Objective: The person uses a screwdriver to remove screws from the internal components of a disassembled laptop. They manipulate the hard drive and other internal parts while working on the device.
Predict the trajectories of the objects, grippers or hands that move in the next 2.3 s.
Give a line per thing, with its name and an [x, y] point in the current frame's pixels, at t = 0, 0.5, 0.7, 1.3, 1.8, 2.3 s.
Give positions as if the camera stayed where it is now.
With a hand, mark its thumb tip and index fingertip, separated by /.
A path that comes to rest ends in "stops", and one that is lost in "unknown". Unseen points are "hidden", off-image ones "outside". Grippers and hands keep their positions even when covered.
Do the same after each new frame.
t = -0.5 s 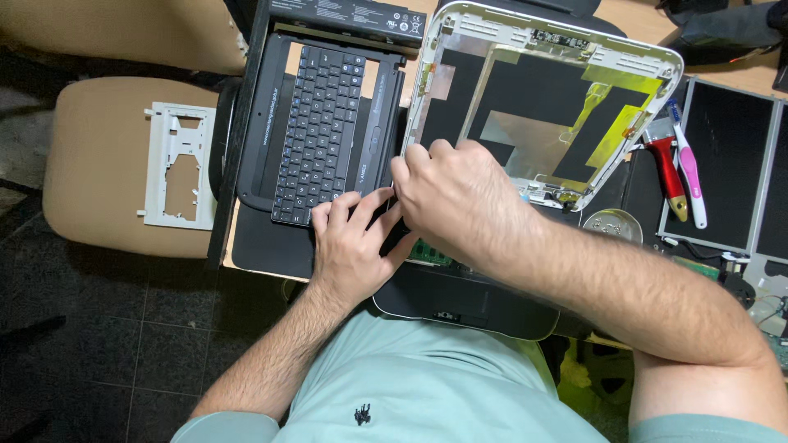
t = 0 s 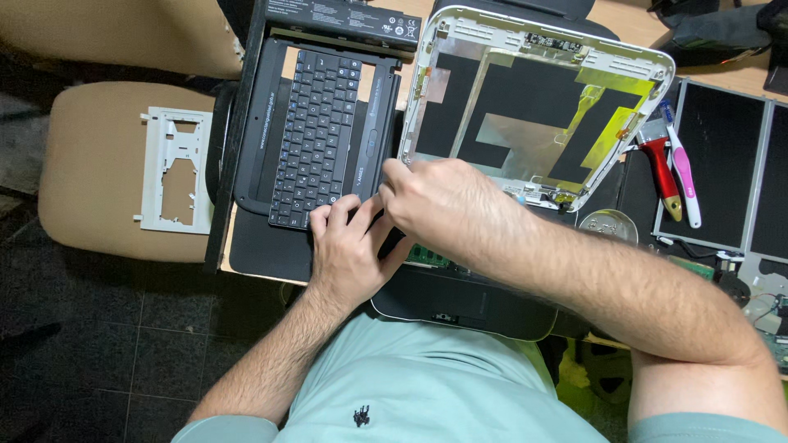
small screwdriver: [382, 207] [375, 222] [372, 229] [372, 225] [377, 225] [362, 217]
left hand: [412, 233]/[394, 220] [412, 235]/[392, 221] [412, 240]/[389, 229] [413, 240]/[392, 226] [415, 240]/[394, 223] [405, 243]/[385, 233]

